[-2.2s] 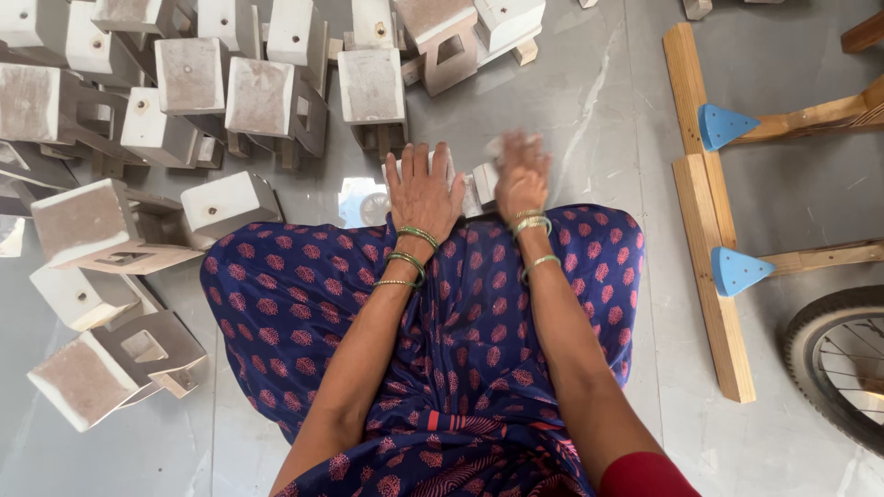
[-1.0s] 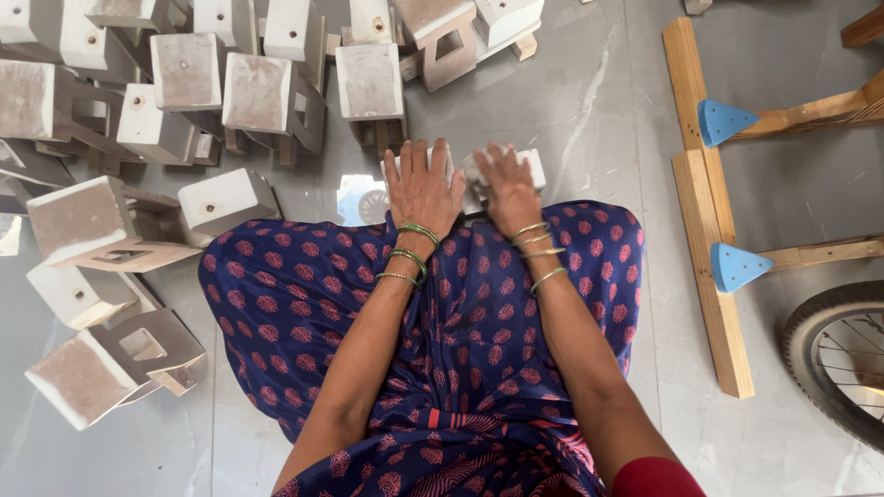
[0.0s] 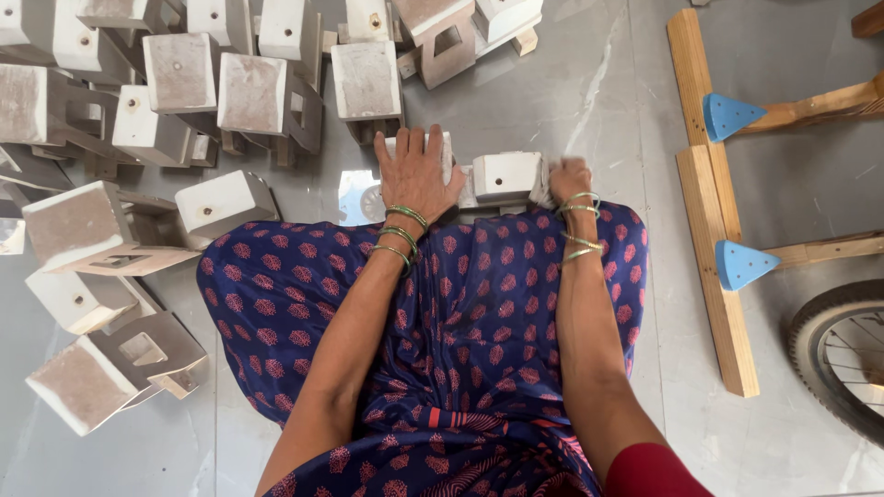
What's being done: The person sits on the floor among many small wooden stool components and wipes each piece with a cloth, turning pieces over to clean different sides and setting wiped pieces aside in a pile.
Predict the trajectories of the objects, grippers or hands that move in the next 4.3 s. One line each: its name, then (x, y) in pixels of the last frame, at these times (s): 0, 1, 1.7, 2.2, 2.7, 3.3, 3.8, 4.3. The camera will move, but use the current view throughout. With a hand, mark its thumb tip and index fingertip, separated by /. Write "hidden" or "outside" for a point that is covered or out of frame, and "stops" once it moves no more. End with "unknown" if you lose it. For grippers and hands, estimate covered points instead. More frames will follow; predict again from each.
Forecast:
grey wiping cloth: (547, 185) (546, 186) (545, 164) (539, 169) (511, 160) (511, 117) (499, 120) (507, 118)
white and brown wooden piece: (464, 174) (463, 175) (463, 168) (467, 153) (470, 137) stops
left hand: (459, 170)/(433, 130) (456, 170)/(432, 132) (459, 166)/(430, 127) (463, 147)/(430, 115) (483, 137)/(428, 94) (466, 167)/(435, 96) stops
right hand: (549, 155)/(556, 157) (552, 165)/(554, 166) (548, 146)/(549, 145) (553, 143)/(558, 139) (522, 144)/(542, 130) (501, 137)/(488, 101) (503, 135)/(490, 106) (511, 136)/(497, 110)

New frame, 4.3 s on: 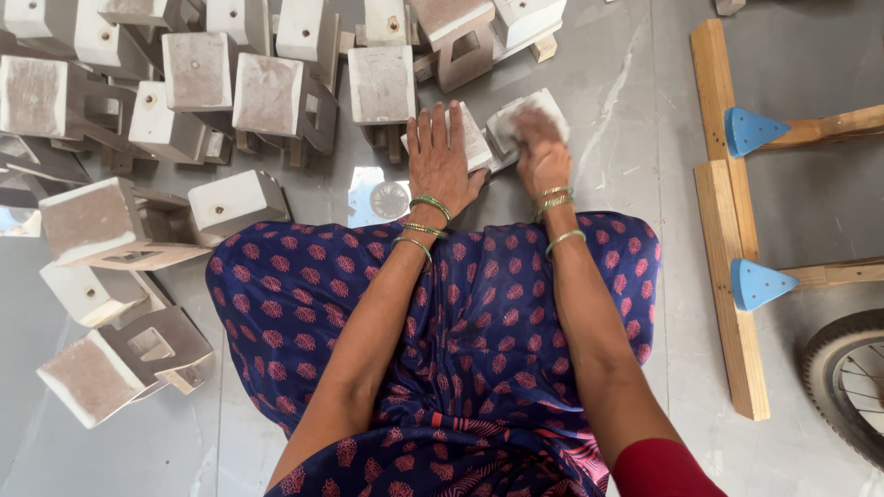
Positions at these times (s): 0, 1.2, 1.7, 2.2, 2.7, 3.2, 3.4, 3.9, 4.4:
grey wiping cloth: (522, 124) (461, 130) (465, 134) (467, 131) (470, 131) (469, 138) (460, 137) (466, 123) (473, 135)
left hand: (481, 175)/(450, 104) (449, 181)/(409, 129) (458, 180)/(415, 124) stops
right hand: (525, 142)/(512, 115) (446, 141)/(444, 99) (447, 138)/(446, 100) (455, 142)/(453, 102) (455, 146)/(456, 107) (453, 154)/(452, 115) (437, 131)/(443, 95) (456, 135)/(460, 95) (466, 150)/(468, 110)

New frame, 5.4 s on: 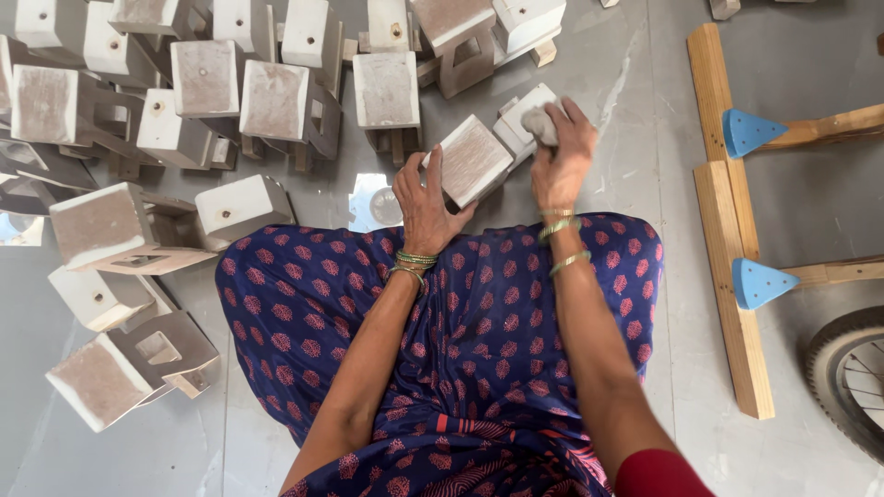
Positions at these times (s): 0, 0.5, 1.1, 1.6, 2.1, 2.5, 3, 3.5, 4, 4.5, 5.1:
grey wiping cloth: (540, 124) (527, 115) (532, 112) (534, 102) (573, 125) (554, 181) (567, 185) (550, 141) (554, 143) (573, 142) (606, 61)
white and brown wooden piece: (497, 148) (496, 118) (507, 102) (510, 108) (499, 140) (501, 140) (498, 144) (499, 147) (508, 149) (568, 118) (589, 37)
left hand: (473, 207)/(434, 146) (480, 200)/(461, 133) (480, 191)/(470, 117) (476, 192)/(469, 117) (496, 198)/(457, 122) (486, 197)/(456, 122) (485, 196)/(457, 123) (482, 201)/(459, 124) (491, 201)/(458, 130) (473, 132)/(428, 93) (408, 142)/(350, 81)
right hand: (547, 148)/(545, 112) (520, 134)/(512, 94) (521, 133)/(511, 93) (523, 121)/(516, 78) (576, 108)/(577, 91) (576, 149)/(583, 144) (576, 145)/(577, 141) (536, 147)/(527, 121) (563, 147)/(550, 125) (490, 181)/(515, 132) (527, 72)/(560, 22)

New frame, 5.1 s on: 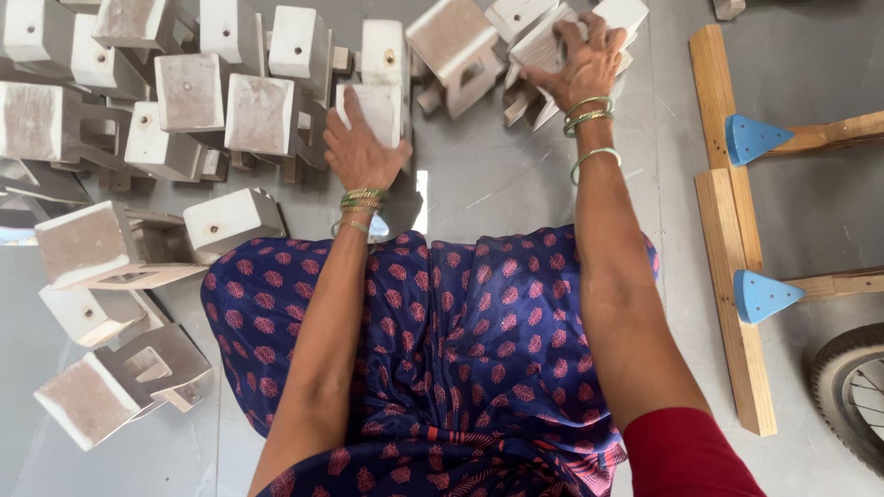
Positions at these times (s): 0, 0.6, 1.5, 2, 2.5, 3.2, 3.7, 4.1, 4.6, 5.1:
grey wiping cloth: (605, 64) (524, 69) (552, 77) (463, 137) (465, 135) (421, 182) (495, 158) (488, 150) (496, 177) (548, 149)
white and brown wooden piece: (576, 52) (622, 39) stops
white and brown wooden piece: (378, 102) (382, 149) (496, 169) (500, 162) (501, 165) stops
white and brown wooden piece: (477, 44) (493, 55) (533, 39) (526, 40) stops
left hand: (404, 148)/(344, 87) (393, 208)/(345, 139) (453, 217)/(467, 138) (454, 208)/(417, 146) (465, 211)/(426, 143) (461, 192)/(448, 154) (449, 168)/(426, 130) (474, 159)/(466, 132) stops
right hand: (524, 75)/(557, 25) (471, 103)/(478, 27) (537, 64)/(559, 36) (442, 153)/(448, 114) (459, 147)/(461, 112) (430, 203)/(418, 163) (513, 153)/(515, 137) (498, 144)/(497, 125) (511, 168)/(510, 148) (560, 142)/(558, 122)

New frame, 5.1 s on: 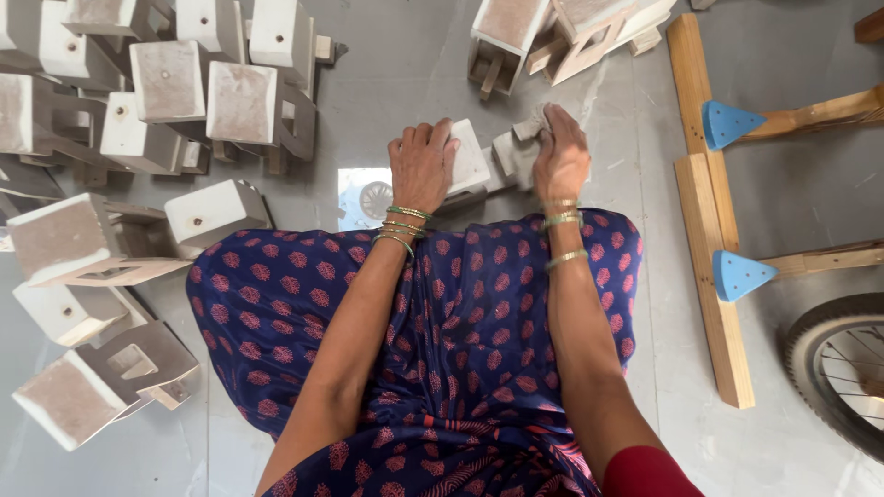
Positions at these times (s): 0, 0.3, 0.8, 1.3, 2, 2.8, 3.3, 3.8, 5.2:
grey wiping cloth: (532, 138) (507, 142) (507, 144) (490, 151) (547, 164) (541, 164) (551, 182) (547, 160) (487, 183)
white and brown wooden piece: (486, 159) (486, 156) (482, 158) (471, 160) (475, 167) (469, 164) (467, 165) (465, 163) (448, 145)
left hand: (455, 144)/(448, 122) (452, 144)/(442, 131) (454, 133)/(436, 126) (441, 126)/(424, 124) (468, 153)/(445, 122) (459, 148)/(431, 126) (458, 148)/(430, 127) (456, 148)/(427, 127) (440, 134)/(405, 124)
right hand: (544, 131)/(541, 112) (503, 168)/(487, 140) (507, 169)/(493, 136) (499, 170)/(475, 144) (563, 148)/(563, 141) (551, 140)/(551, 136) (543, 139)/(548, 143) (542, 137)/(541, 124) (489, 166)/(507, 161)

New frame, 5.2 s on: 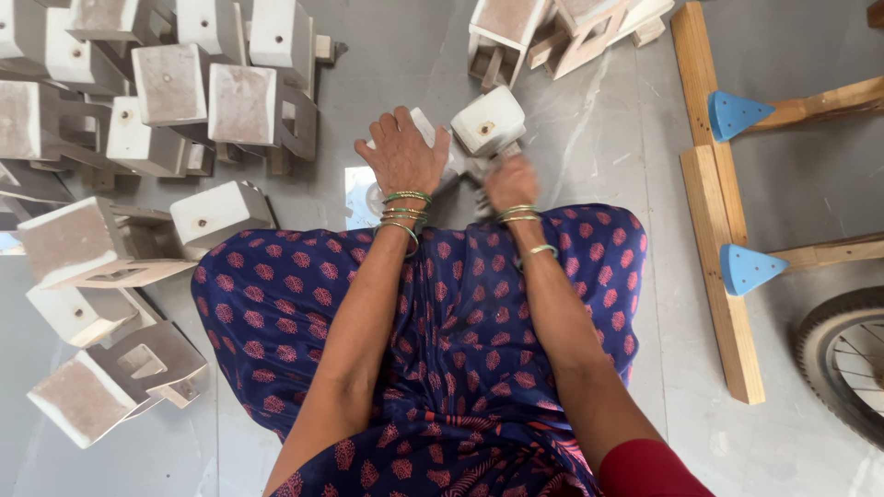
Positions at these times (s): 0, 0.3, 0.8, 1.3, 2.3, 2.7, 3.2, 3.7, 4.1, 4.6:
grey wiping cloth: (490, 179) (497, 105) (463, 144) (465, 161) (460, 157) (437, 139) (480, 146) (456, 190) (453, 149) (451, 147)
white and brown wooden piece: (450, 142) (449, 141) (459, 142) (458, 141) (444, 143) (411, 139) (413, 136) (413, 132) stops
left hand: (442, 131)/(407, 122) (443, 132)/(408, 122) (440, 126)/(415, 124) (433, 114)/(414, 119) (416, 132)/(398, 141) (398, 145)/(361, 127) (397, 136)/(372, 136) stops
right hand: (492, 162)/(511, 157) (496, 127)/(494, 91) (479, 138)/(471, 118) (481, 154)/(466, 139) (466, 161)/(480, 146) (442, 144)/(445, 127) (492, 136)/(506, 114) (463, 191)/(463, 183) (448, 157)/(452, 141) (445, 141)/(449, 119)

